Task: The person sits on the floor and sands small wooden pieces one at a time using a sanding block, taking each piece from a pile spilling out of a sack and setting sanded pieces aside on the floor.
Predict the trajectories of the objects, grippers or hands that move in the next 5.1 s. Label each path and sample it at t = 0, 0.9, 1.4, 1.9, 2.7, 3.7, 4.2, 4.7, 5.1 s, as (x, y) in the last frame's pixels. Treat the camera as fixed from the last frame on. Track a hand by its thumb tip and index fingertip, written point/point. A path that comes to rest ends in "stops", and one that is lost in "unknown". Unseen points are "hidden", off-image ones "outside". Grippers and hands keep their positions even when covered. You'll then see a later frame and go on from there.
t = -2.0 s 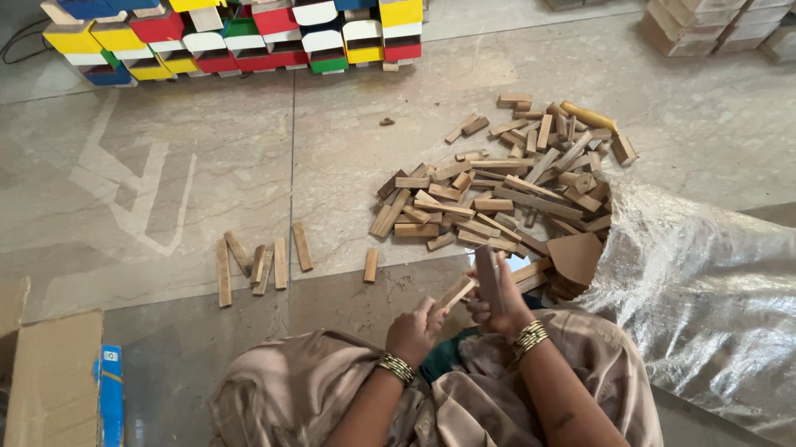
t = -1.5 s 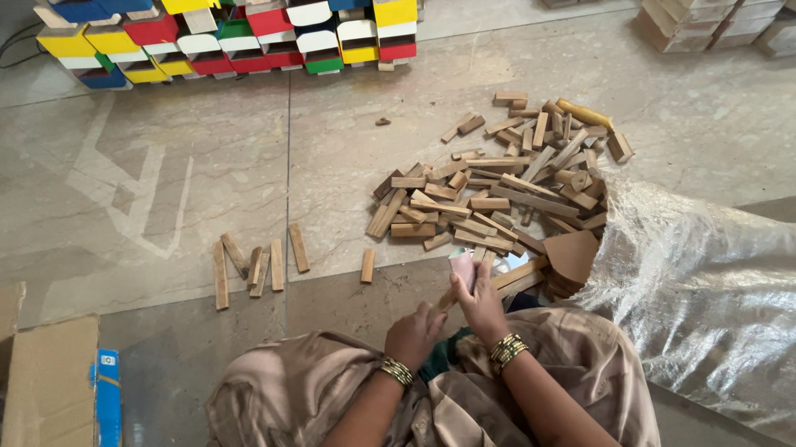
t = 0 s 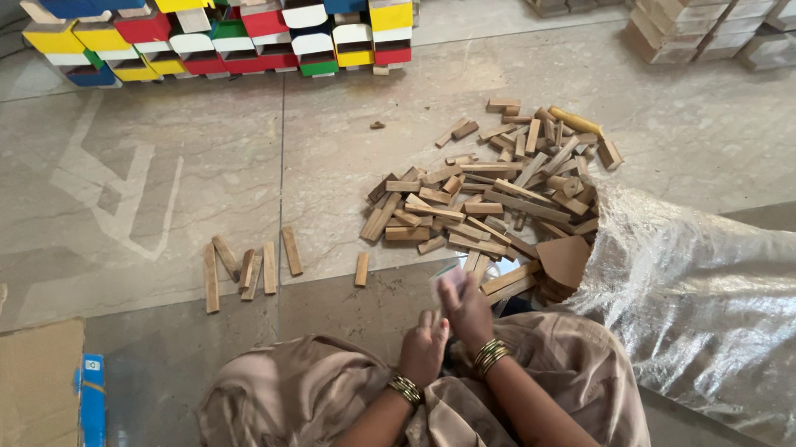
flat wooden stick: (442, 322) (418, 305) (419, 317) (430, 307) (389, 287) (434, 310) (440, 303) (435, 313) (435, 309)
dark brown sanding block: (450, 284) (423, 302) (436, 287) (449, 279) (456, 279) (444, 276) (460, 282) (437, 290) (441, 287)
left hand: (445, 320)/(438, 318) (400, 299)/(423, 327) (408, 298)/(427, 337) (420, 312)/(434, 329) (388, 300)/(381, 272) (435, 315)/(425, 313) (441, 318)/(428, 298) (442, 321)/(424, 313) (438, 320)/(424, 312)
right hand: (444, 281)/(461, 283) (414, 303)/(435, 299) (428, 293)/(448, 292) (444, 272)/(457, 273) (456, 266)/(465, 282) (427, 293)/(439, 253) (468, 267)/(446, 276) (439, 295)/(429, 282) (439, 286)/(428, 277)

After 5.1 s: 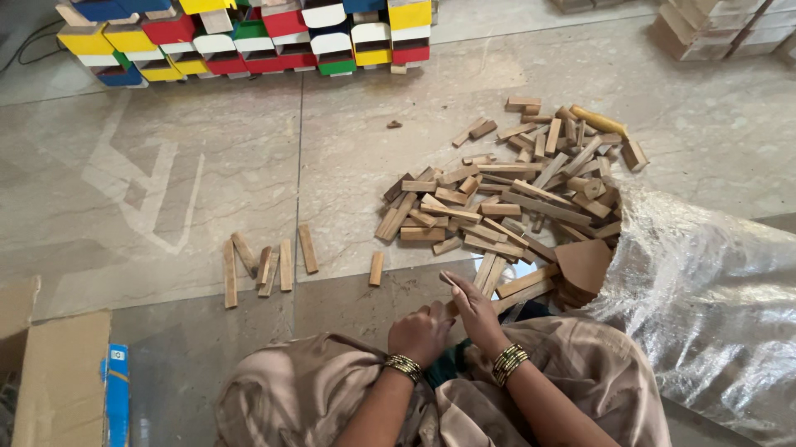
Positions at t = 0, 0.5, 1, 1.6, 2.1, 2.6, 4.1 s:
flat wooden stick: (449, 310) (448, 315) (449, 318) (458, 331) (456, 326) (431, 302) (440, 303)
dark brown sanding block: (455, 288) (453, 290) (453, 296) (452, 308) (449, 304) (464, 278) (468, 295)
left hand: (451, 322)/(437, 313) (450, 323)/(434, 313) (449, 326)/(436, 315) (454, 343)/(441, 332) (451, 339)/(441, 326) (427, 300)/(429, 311) (438, 307)/(445, 305)
right hand: (453, 287)/(442, 278) (459, 285)/(445, 286) (456, 288)/(444, 293) (457, 294)/(443, 309) (461, 284)/(449, 300) (460, 278)/(455, 257) (476, 270)/(455, 288)

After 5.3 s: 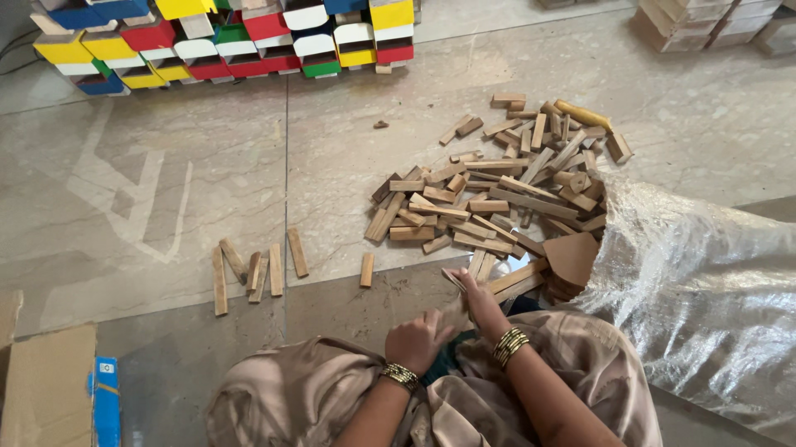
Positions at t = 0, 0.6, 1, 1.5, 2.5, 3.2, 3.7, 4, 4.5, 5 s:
flat wooden stick: (449, 315) (437, 306) (451, 321) (438, 295) (423, 313) (456, 329) (437, 320) (422, 312) stops
dark brown sanding block: (456, 282) (481, 277) (452, 279) (465, 284) (422, 305) (487, 266) (462, 272) (424, 307) (425, 305) (430, 302)
left hand: (452, 329)/(434, 322) (444, 316)/(427, 305) (452, 333)/(442, 321) (443, 308)/(431, 295) (417, 307)/(429, 313) (447, 316)/(459, 315) (425, 301)/(444, 318) (401, 294)/(431, 318) (399, 293)/(425, 322) (404, 294)/(428, 314)
right hand: (461, 268)/(442, 274) (480, 251)/(462, 271) (446, 278)/(435, 268) (481, 261)/(458, 262) (418, 317)/(427, 294) (471, 263)/(480, 256) (455, 273)/(458, 257) (415, 315)/(423, 288) (418, 316)/(426, 287) (421, 317)/(429, 288)

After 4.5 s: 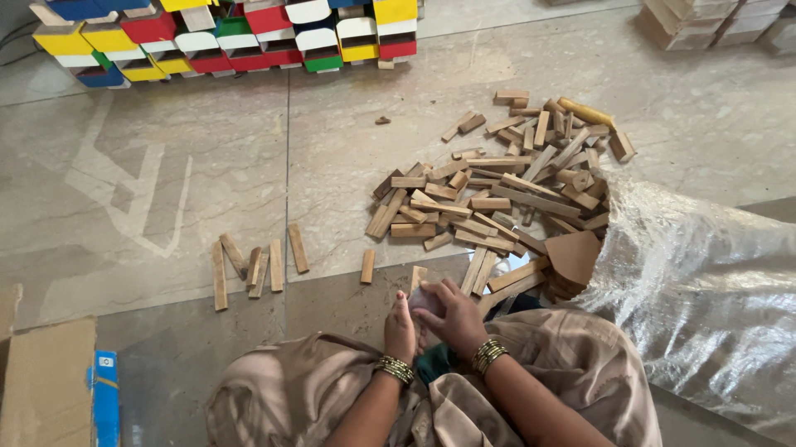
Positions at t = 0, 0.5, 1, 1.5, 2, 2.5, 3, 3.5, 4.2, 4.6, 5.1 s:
flat wooden stick: (418, 304) (423, 304) (422, 303) (424, 307) (434, 314) (440, 316) (433, 298) (407, 307) (435, 294) (425, 310) (437, 311)
dark brown sanding block: (425, 302) (430, 299) (427, 297) (438, 285) (455, 277) (454, 277) (454, 278) (464, 287) (463, 289) (439, 290) (449, 278)
left hand: (399, 290)/(425, 319) (405, 291)/(428, 311) (397, 294)/(423, 302) (402, 290)/(429, 317) (418, 295)/(437, 328) (425, 301)/(441, 324) (430, 306)/(434, 311) (407, 326)/(395, 311) (434, 315)/(424, 301) (418, 296)/(434, 305) (428, 300)/(441, 319)
right hand: (418, 313)/(426, 284) (421, 314)/(429, 285) (423, 314)/(428, 285) (431, 293)/(443, 272) (444, 278)/(458, 260) (446, 274)/(460, 256) (447, 274)/(461, 259) (456, 271)/(462, 263) (462, 270)/(448, 256) (433, 296)/(429, 266) (440, 287)/(442, 266)

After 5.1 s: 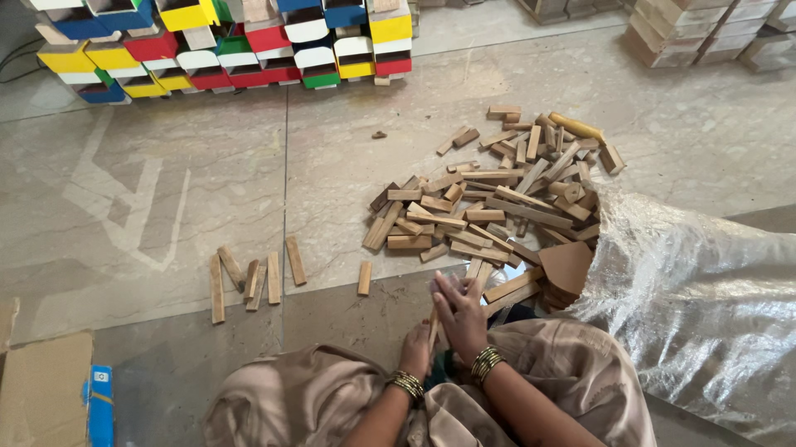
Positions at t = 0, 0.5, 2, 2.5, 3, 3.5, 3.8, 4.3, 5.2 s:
flat wooden stick: (434, 323) (431, 323) (444, 321) (442, 312) (442, 312) (450, 324) (453, 326) (448, 310) (446, 297)
dark brown sanding block: (445, 289) (442, 293) (454, 279) (473, 291) (450, 287) (452, 297) (463, 290) (463, 277) (469, 304)
left hand: (426, 311)/(438, 330) (424, 308)/(437, 322) (440, 331)/(438, 330) (440, 325)/(439, 318) (446, 327)/(428, 326) (449, 337)/(430, 329) (452, 339)/(444, 322) (444, 327)/(432, 320) (444, 314)/(431, 304)
right hand: (437, 298)/(439, 277) (431, 303)/(429, 282) (453, 274)/(449, 266) (477, 265)/(462, 274) (457, 281)/(445, 265) (455, 286)/(446, 311) (475, 270)/(451, 278) (469, 272)/(452, 289) (470, 278)/(451, 282)

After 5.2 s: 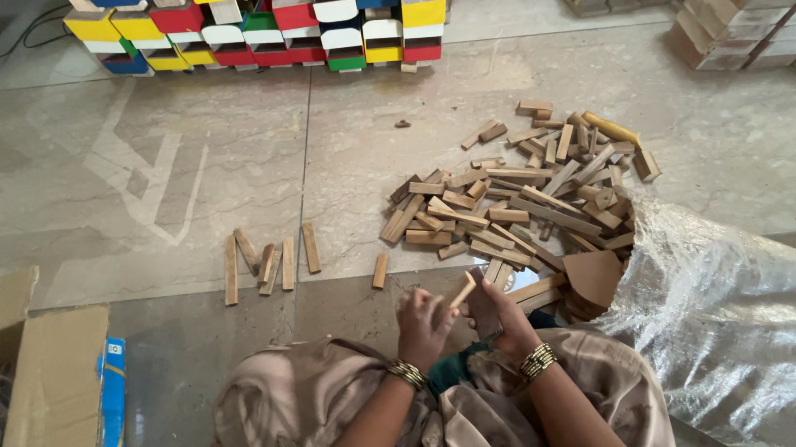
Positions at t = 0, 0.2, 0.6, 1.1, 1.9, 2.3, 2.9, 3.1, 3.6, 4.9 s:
flat wooden stick: (459, 296) (463, 316) (444, 299) (425, 297) (432, 308) (439, 320) (428, 304) (432, 322) (437, 322) (419, 308)
dark brown sanding block: (481, 304) (469, 305) (466, 314) (479, 284) (438, 304) (451, 285) (435, 301) (440, 293) (447, 288) (423, 313)
left hand: (455, 312)/(442, 301) (457, 323)/(458, 300) (430, 312)/(446, 280) (417, 293)/(438, 294) (409, 300)/(434, 328) (425, 302)/(439, 329) (410, 294)/(426, 334) (421, 303)/(434, 333) (427, 304)/(440, 325) (412, 310)/(427, 308)
right hand: (484, 278)/(464, 280) (474, 288)/(455, 296) (453, 322)/(448, 275) (476, 290)/(477, 262) (432, 317)/(433, 294) (445, 296)/(450, 278) (429, 314)/(431, 294) (437, 299)/(440, 284) (443, 294)/(446, 278) (419, 325)/(423, 296)

